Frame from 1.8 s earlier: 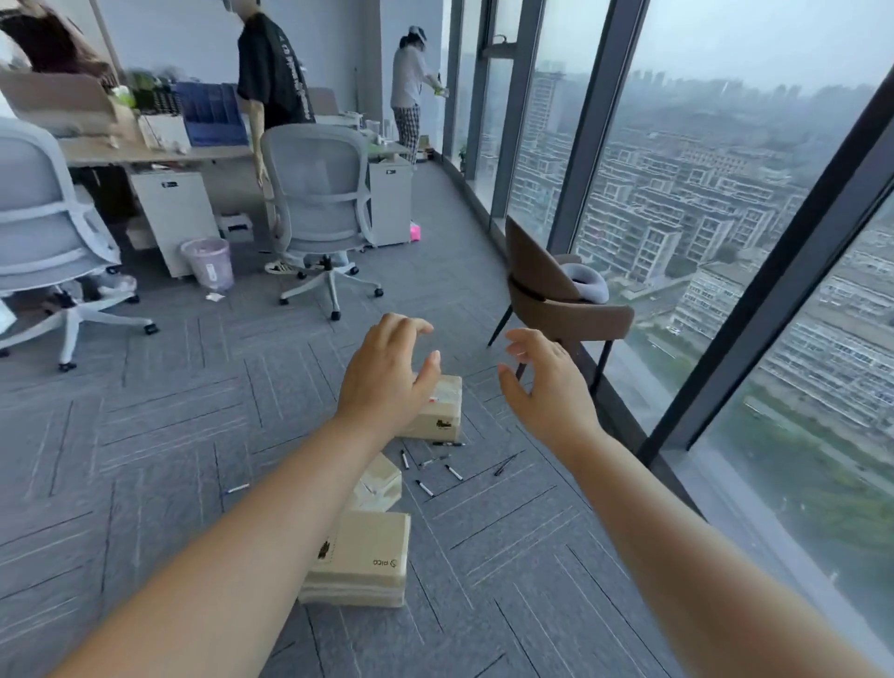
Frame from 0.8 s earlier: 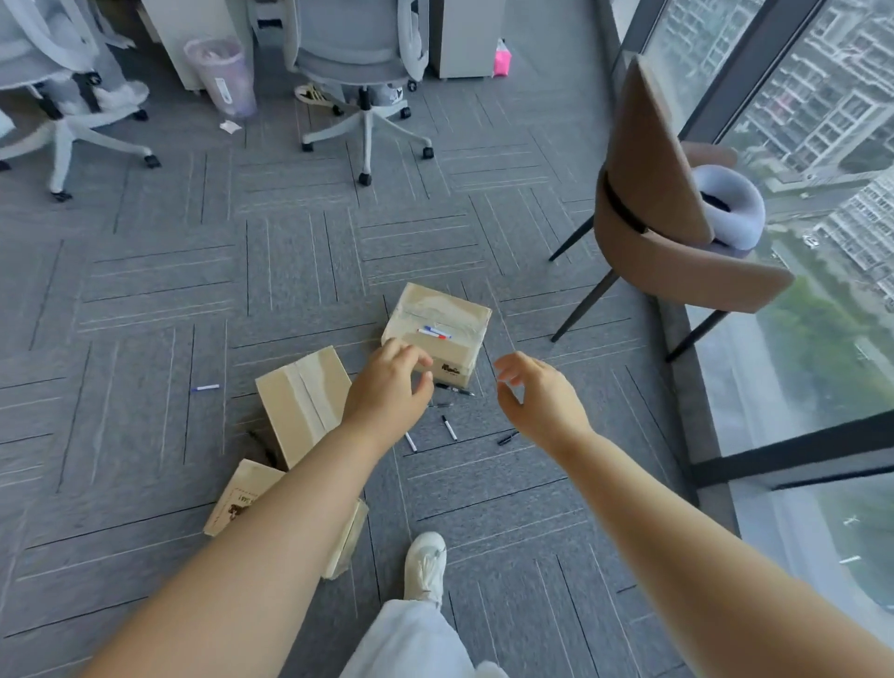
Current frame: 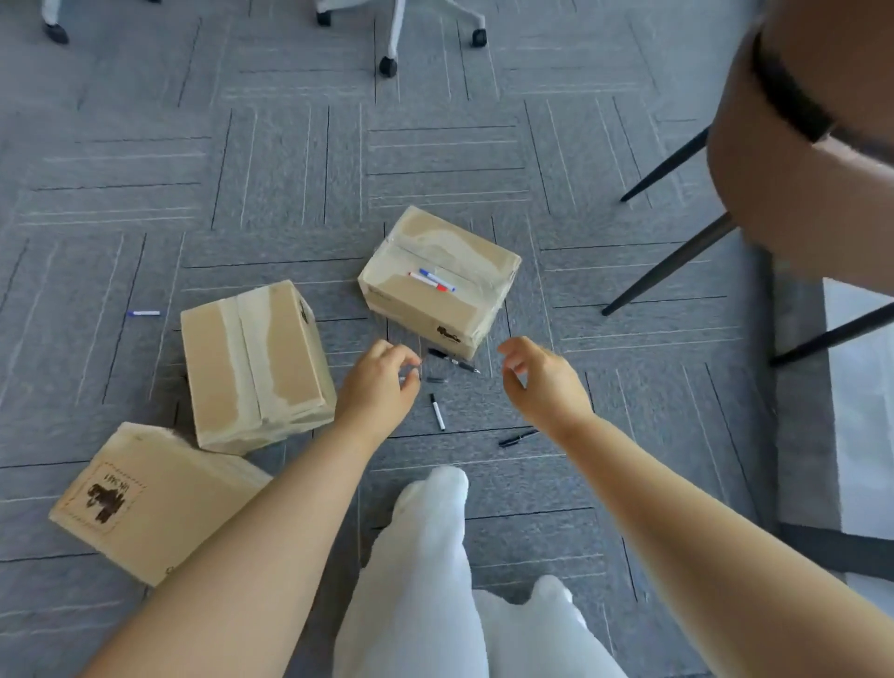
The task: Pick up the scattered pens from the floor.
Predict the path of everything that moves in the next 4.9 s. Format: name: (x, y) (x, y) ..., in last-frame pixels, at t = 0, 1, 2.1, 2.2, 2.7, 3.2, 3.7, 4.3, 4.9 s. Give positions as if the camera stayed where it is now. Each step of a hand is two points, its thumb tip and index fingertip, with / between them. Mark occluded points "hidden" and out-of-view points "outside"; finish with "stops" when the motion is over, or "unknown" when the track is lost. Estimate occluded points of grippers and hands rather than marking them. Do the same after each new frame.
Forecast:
black pen: (517, 439) (525, 432) (470, 390) (470, 387) (435, 362) (444, 367) (435, 356) (438, 353) (393, 293)
white marker with black cap: (437, 412) (437, 412) (437, 412) (440, 418) (408, 379) (424, 379) hidden hidden hidden
clear pen with grey grip: (433, 379) (433, 379) (433, 379) (433, 379) (433, 379) (433, 381) (384, 347) (391, 352) (333, 293)
clear gel pen with black clip: (454, 361) (454, 361) (454, 361) (454, 361) (439, 353) (452, 363) (439, 355) (441, 350) (400, 293)
left hand: (412, 368)/(413, 362) (397, 424)/(387, 415) (421, 409)/(439, 396) (424, 412)/(447, 401) (398, 387)/(404, 370) (417, 380)/(421, 371) (381, 358)/(371, 353) (398, 361)/(392, 363) (339, 295)/(336, 308)
right hand: (510, 367)/(501, 348) (521, 444)/(512, 421) (489, 402)/(480, 389) (489, 399)/(479, 386) (461, 367)/(444, 346) (452, 371)/(457, 369) (439, 364)/(441, 365) (445, 359)/(442, 355) (401, 302)/(407, 303)

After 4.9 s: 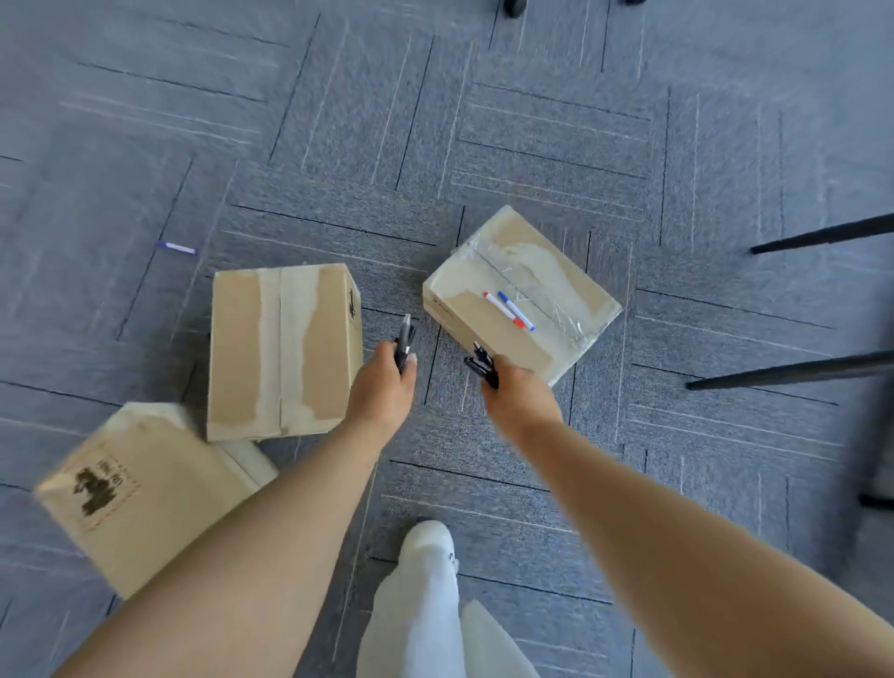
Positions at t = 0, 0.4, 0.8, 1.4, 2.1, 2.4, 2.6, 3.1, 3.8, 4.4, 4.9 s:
black pen: (481, 369) (492, 323) (501, 311) (488, 307) (494, 300) (503, 297) (499, 298) (470, 139) outside outside outside
clear pen with grey grip: (404, 341) (387, 258) (425, 254) (425, 269) (436, 271) (432, 267) (424, 266) (361, 103) outside outside outside
red and blue marker pair: (510, 310) (510, 310) (510, 310) (503, 295) (505, 294) (498, 266) (491, 243) (469, 156) outside outside outside
left hand: (412, 350)/(403, 360) (401, 269)/(391, 285) (429, 264)/(412, 270) (430, 276)/(416, 280) (437, 278)/(426, 284) (434, 275)/(422, 279) (428, 274)/(416, 280) (375, 125)/(364, 153) outside outside outside
right hand: (485, 376)/(489, 373) (501, 332)/(500, 334) (513, 320)/(511, 316) (510, 316)/(498, 285) (500, 304)/(506, 297) (520, 306)/(521, 298) (508, 307)/(514, 298) (464, 144)/(470, 153) outside outside outside

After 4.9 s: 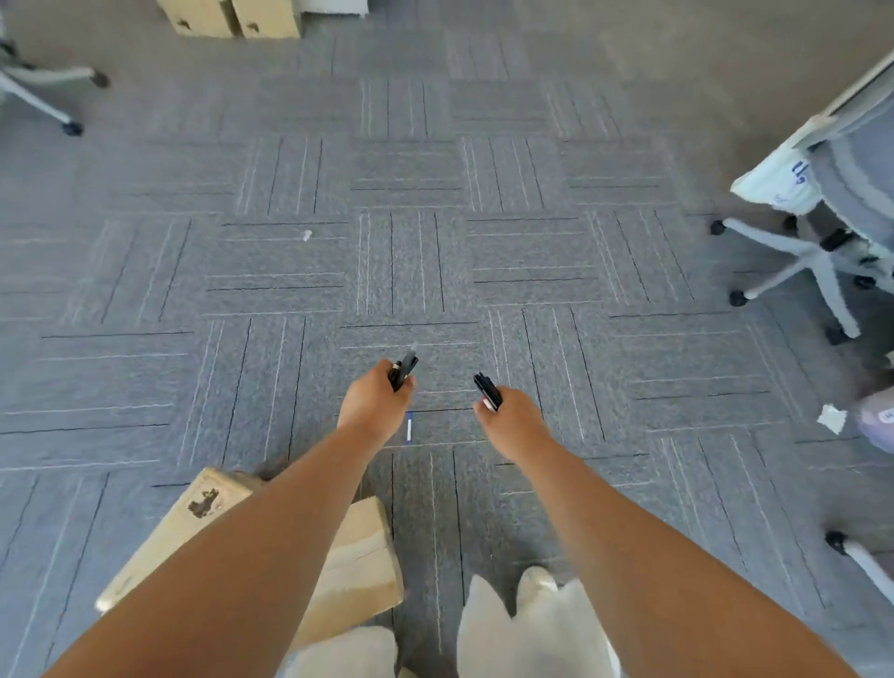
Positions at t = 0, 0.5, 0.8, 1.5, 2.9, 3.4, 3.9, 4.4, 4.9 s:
black pen: (487, 391) (462, 360) (405, 355) (375, 419) (353, 432) (354, 419) (304, 356) (116, 236) outside
clear pen with grey grip: (404, 370) (374, 377) (336, 379) (334, 435) (331, 470) (334, 452) (260, 386) (55, 283) outside
red and blue marker pair: (486, 404) (467, 371) hidden hidden hidden hidden hidden (115, 245) outside
black pen: hidden hidden hidden (348, 462) (328, 489) (298, 448) (252, 385) (38, 281) hidden
left hand: (407, 375)/(399, 387) (377, 386)/(369, 392) (338, 382)/(337, 394) (332, 440)/(328, 447) (326, 484)/(320, 476) (339, 459)/(332, 463) (271, 391)/(266, 396) (77, 278)/(78, 296) outside
right hand: (474, 401)/(484, 412) (457, 374)/(472, 385) (401, 364)/(417, 372) (378, 420)/(383, 415) (349, 437)/(353, 430) (350, 425)/(355, 420) (296, 362)/(303, 364) (110, 256)/(114, 254) outside

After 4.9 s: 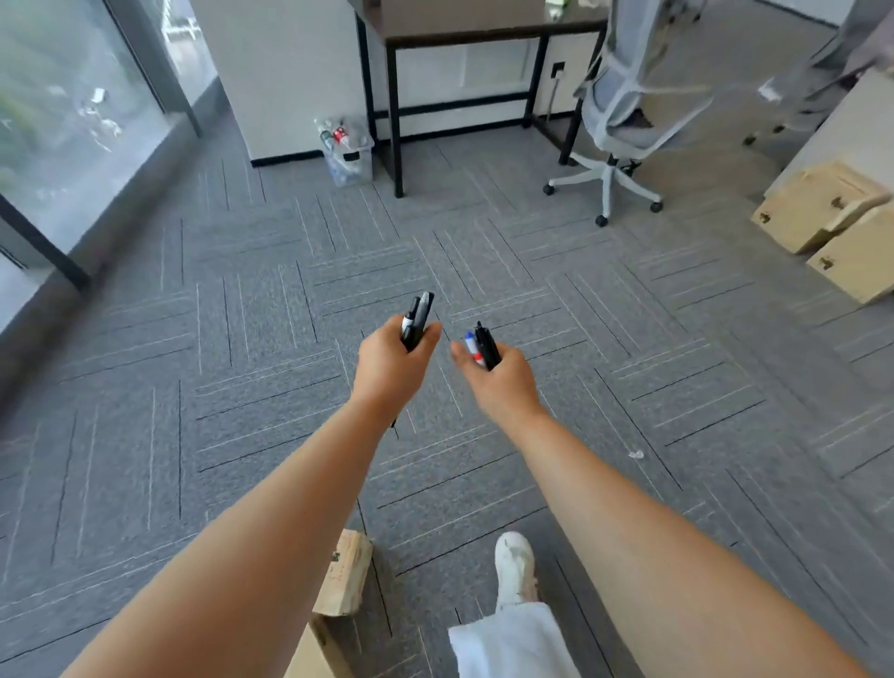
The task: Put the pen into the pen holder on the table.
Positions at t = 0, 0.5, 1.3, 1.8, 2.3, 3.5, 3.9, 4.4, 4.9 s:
black pen: (487, 347) (511, 159) (393, 16) outside outside outside outside outside outside
clear pen with grey grip: (419, 320) (465, 142) (348, 2) outside outside outside outside outside outside
red and blue marker pair: (474, 350) (494, 183) (392, 44) outside outside outside outside outside outside
left hand: (435, 321)/(417, 348) (471, 153)/(465, 167) (355, 16)/(350, 22) outside outside outside outside outside outside
right hand: (451, 342)/(474, 369) (482, 164)/(510, 177) (377, 25)/(391, 31) outside outside outside outside outside outside

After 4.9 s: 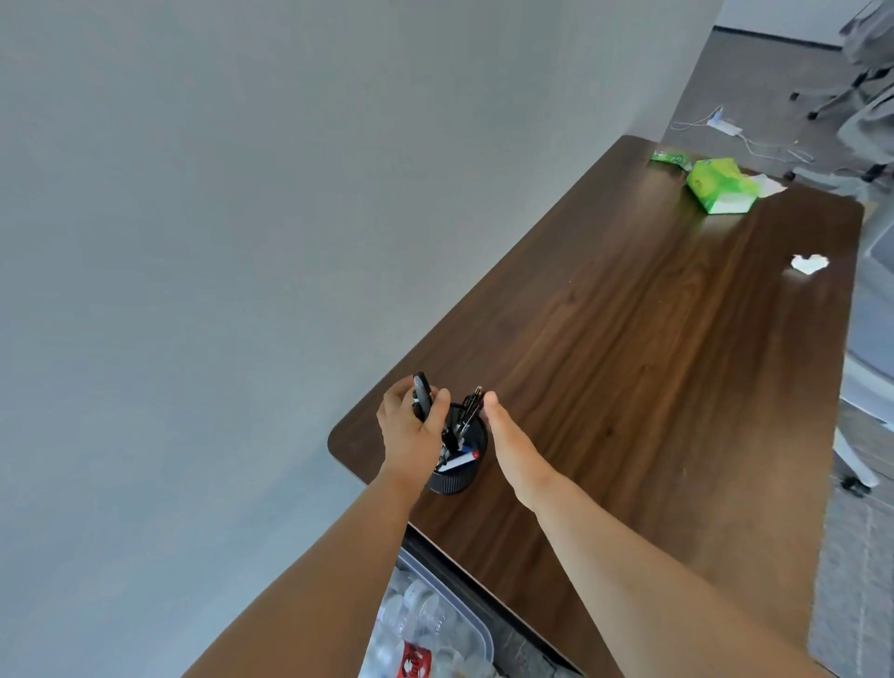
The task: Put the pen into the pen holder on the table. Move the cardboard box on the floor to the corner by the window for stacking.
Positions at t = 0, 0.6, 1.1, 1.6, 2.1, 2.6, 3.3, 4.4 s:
clear pen with grey grip: (423, 397) (428, 453) (428, 453) (428, 453) hidden hidden hidden hidden
left hand: (441, 388)/(444, 402) (438, 419)/(417, 401) (386, 427)/(386, 426) (468, 573)/(476, 580) outside unknown
right hand: (485, 392)/(476, 395) (503, 420)/(476, 442) (489, 434)/(463, 449) (557, 630)/(548, 621) unknown

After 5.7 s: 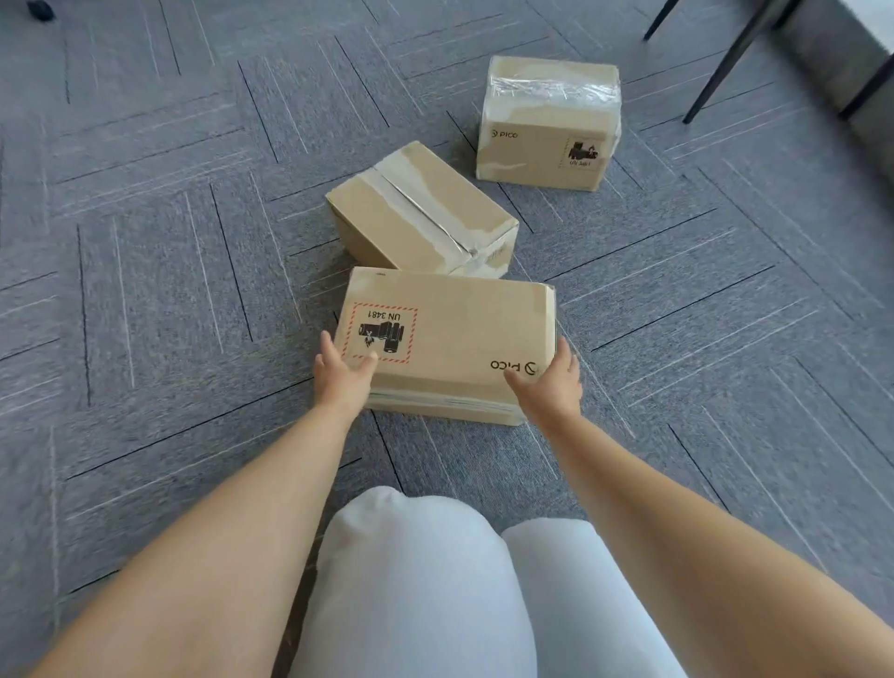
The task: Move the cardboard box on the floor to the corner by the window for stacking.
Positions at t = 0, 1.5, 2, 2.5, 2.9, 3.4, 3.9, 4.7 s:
PICO cardboard box: (447, 344) outside hidden hidden hidden hidden hidden hidden

